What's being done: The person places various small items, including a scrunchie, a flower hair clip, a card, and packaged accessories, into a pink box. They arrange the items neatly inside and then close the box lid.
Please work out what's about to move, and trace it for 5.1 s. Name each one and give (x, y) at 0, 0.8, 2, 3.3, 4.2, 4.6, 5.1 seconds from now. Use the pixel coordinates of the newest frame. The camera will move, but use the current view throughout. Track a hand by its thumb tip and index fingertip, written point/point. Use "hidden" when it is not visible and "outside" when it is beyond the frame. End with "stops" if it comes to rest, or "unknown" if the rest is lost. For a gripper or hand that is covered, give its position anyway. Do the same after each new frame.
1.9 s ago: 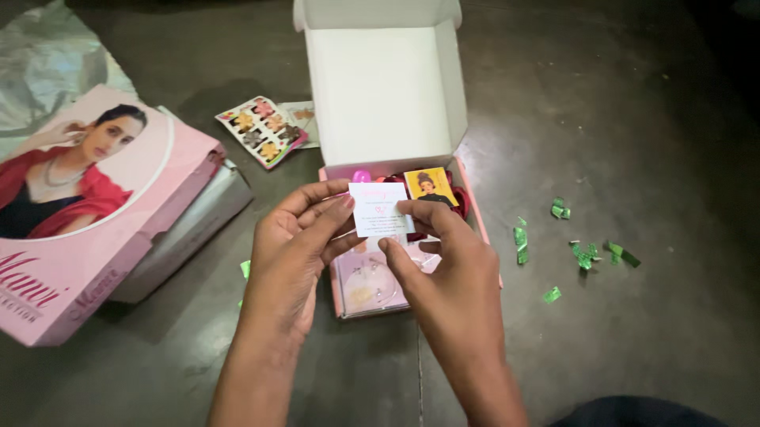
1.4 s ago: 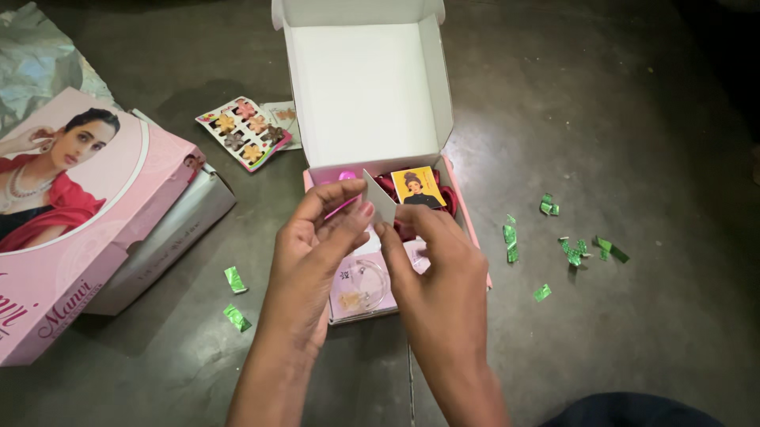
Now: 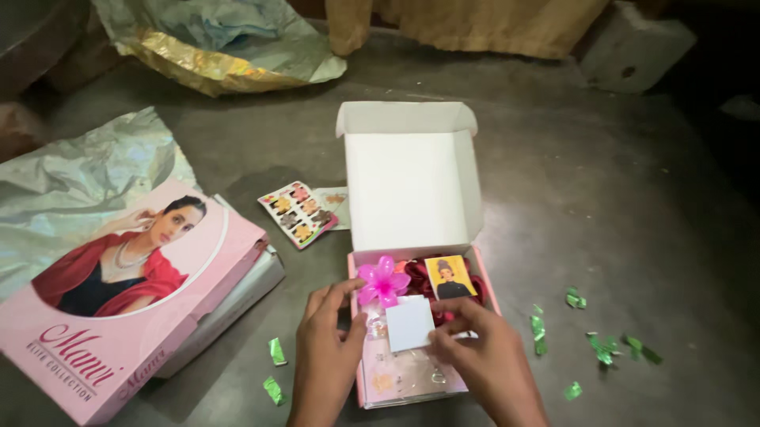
small white thank-you card: (410, 324) (416, 320) (416, 335) (388, 332) (282, 337) (279, 343) (275, 350)
left hand: (364, 317)/(360, 281) (375, 309)/(367, 305) (378, 319)/(365, 286) (374, 354)/(351, 299) (248, 343)/(238, 329) (283, 291)/(282, 277) (301, 235)/(293, 223)
right hand: (436, 333)/(439, 312) (448, 325)/(444, 314) (438, 330)/(438, 320) (407, 334)/(409, 318) (278, 380)/(287, 324) (310, 300)/(316, 265) (323, 218)/(334, 190)

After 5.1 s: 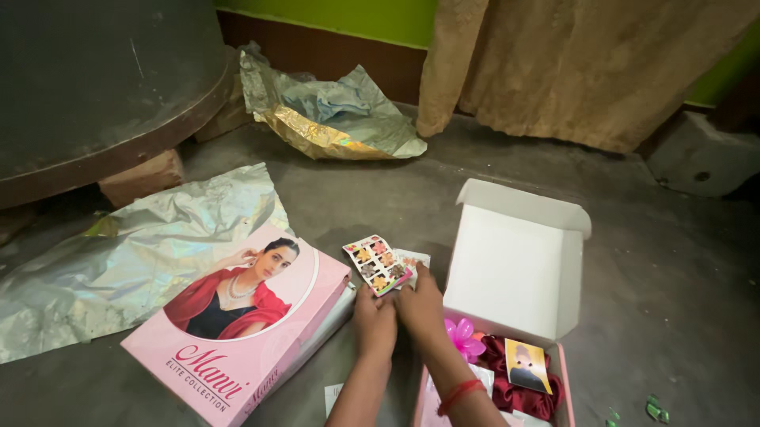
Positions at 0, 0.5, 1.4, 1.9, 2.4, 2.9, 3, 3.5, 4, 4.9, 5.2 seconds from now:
card of six small flower hair clips: (378, 263) (386, 274) (478, 323) (523, 420) outside (517, 416) (518, 423) outside outside outside outside
left hand: (389, 298)/(381, 285) (383, 298)/(377, 293) (431, 365)/(425, 351) (440, 413)/(430, 389) (468, 413)/(461, 395) (461, 408)/(459, 404) (467, 417)/(461, 405) outside/(458, 404) outside/(456, 402) outside/(445, 387) outside/(448, 389)
right hand: (409, 285)/(421, 260) (401, 284)/(413, 269) (502, 330)/(497, 320) (541, 419)/(531, 406) outside/(523, 418) (549, 417)/(545, 409) (551, 415)/(548, 416) outside/(554, 426) outside/(549, 419) outside outside

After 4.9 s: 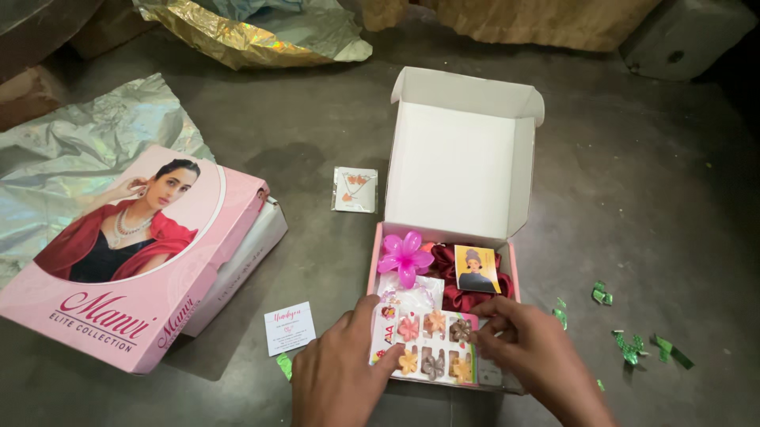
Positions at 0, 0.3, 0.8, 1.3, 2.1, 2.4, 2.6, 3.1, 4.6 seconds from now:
card of six small flower hair clips: (425, 345) (425, 346) (428, 342) (385, 323) stops
necklace on white card in clear packet: (354, 190) (354, 190) (354, 190) (354, 190) (348, 174) (344, 181) (332, 178) (313, 221) (416, 271)
left hand: (398, 350)/(372, 294) (403, 341)/(375, 295) (367, 313)/(362, 291) (350, 291)/(346, 274) (318, 198)/(310, 184) (322, 196)/(321, 192) (324, 198)/(319, 194) (296, 233)/(302, 233) (362, 287)/(385, 280)
right hand: (477, 336)/(482, 322) (482, 335)/(481, 320) (480, 319)/(482, 306) (454, 300)/(457, 280) (342, 187)/(365, 169) (347, 187)/(367, 171) (347, 184)/(363, 170) (330, 207)/(330, 197) (427, 304)/(438, 309)

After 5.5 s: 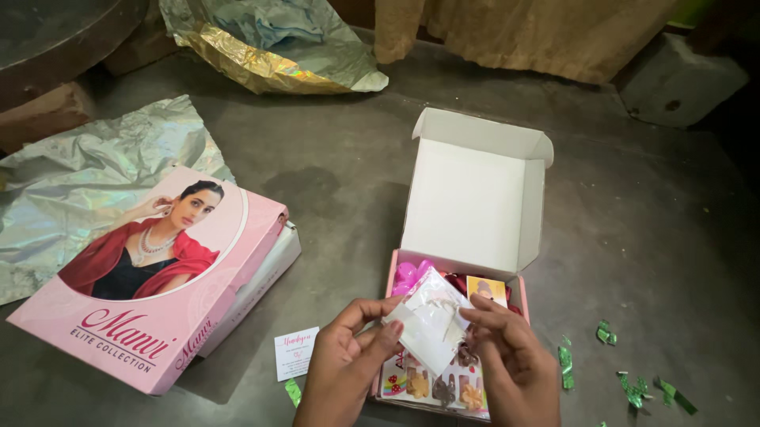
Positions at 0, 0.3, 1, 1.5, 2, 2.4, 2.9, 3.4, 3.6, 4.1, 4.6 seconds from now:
necklace on white card in clear packet: (432, 320) (427, 315) (426, 301) (438, 346) (428, 372) (425, 360) (454, 345) (434, 337) stops
left hand: (394, 329)/(397, 312) (390, 324)/(392, 314) (397, 328)/(402, 304) (417, 343)/(420, 333) (413, 355)/(415, 330) (405, 353)/(405, 309) (382, 323)/(383, 312) (417, 350)/(409, 328) (428, 366)/(412, 335) (424, 359)/(411, 337) (422, 363)/(414, 333)
right hand: (481, 335)/(466, 314) (444, 353)/(446, 322) (448, 352)/(453, 344) (479, 333)/(487, 312) (457, 336)/(459, 327) (456, 347)/(458, 340) (491, 339)/(491, 335) (467, 340)/(467, 340) (467, 342)/(465, 337) (461, 340)/(455, 332) (454, 336)/(455, 323)

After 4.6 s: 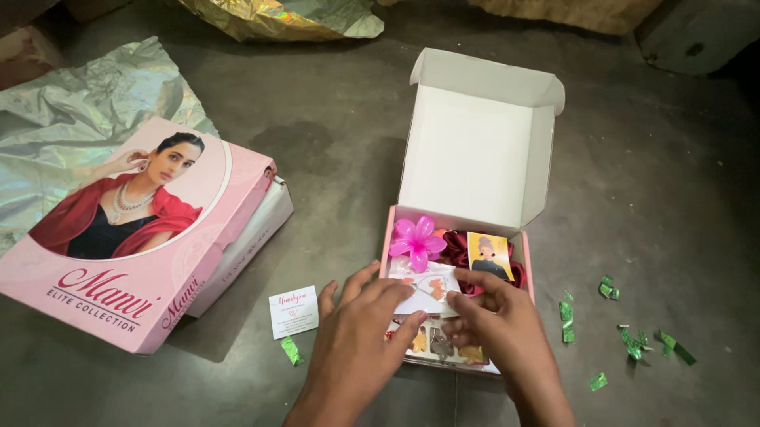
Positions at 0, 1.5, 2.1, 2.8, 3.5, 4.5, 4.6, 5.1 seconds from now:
necklace on white card in clear packet: (426, 293) (421, 287) (420, 284) (435, 286) (479, 299) (449, 309) (449, 309) (436, 296)
left hand: (418, 318)/(410, 288) (419, 320)/(403, 279) (418, 322)/(395, 268) (415, 326)/(394, 267) (417, 309)/(409, 269) (424, 265)/(397, 208) (417, 264)/(393, 217) (401, 321)/(396, 279)
right hand: (452, 291)/(452, 278) (451, 288)/(461, 290) (451, 289)/(453, 293) (472, 282)/(468, 281) (500, 269)/(484, 273) (462, 284)/(460, 270) (460, 292)/(460, 267) (446, 280)/(461, 267)

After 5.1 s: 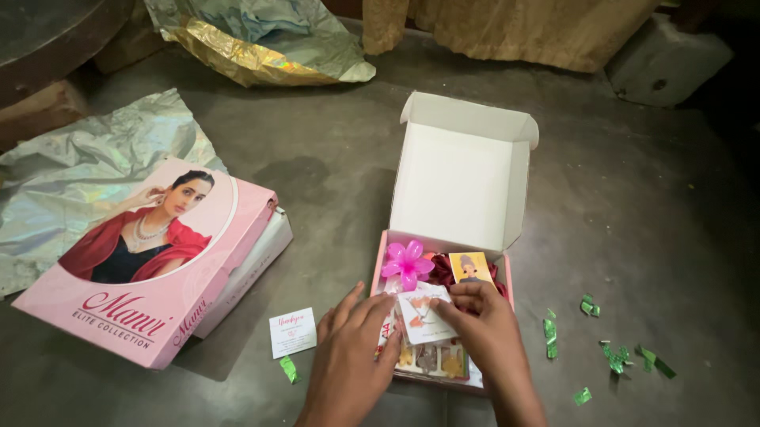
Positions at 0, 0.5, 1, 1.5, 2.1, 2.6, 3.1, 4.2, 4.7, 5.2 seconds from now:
card of six small flower hair clips: (425, 353) (425, 353) (425, 353) (415, 349) (433, 341) (443, 340) (441, 339) (437, 342) (433, 339) (425, 337)
necklace on white card in clear packet: (426, 314) (419, 315) (420, 314) (440, 318) (531, 319) (529, 335) (509, 354) (478, 360) (471, 366) (471, 366)
left hand: (393, 337)/(389, 298) (412, 339)/(395, 299) (417, 344)/(391, 298) (414, 344)/(393, 304) (469, 385)/(457, 319) (480, 372)/(463, 314) (453, 357)/(455, 309) (451, 333)/(446, 313) (446, 338)/(444, 316) (442, 338)/(444, 309)
right hand: (435, 298)/(450, 287) (434, 302)/(437, 291) (448, 313)/(448, 289) (456, 315)/(460, 293) (556, 321)/(559, 294) (548, 340)/(553, 298) (535, 351)/(536, 325) (496, 346)/(497, 329) (493, 357)/(501, 339) (487, 362)/(494, 335)

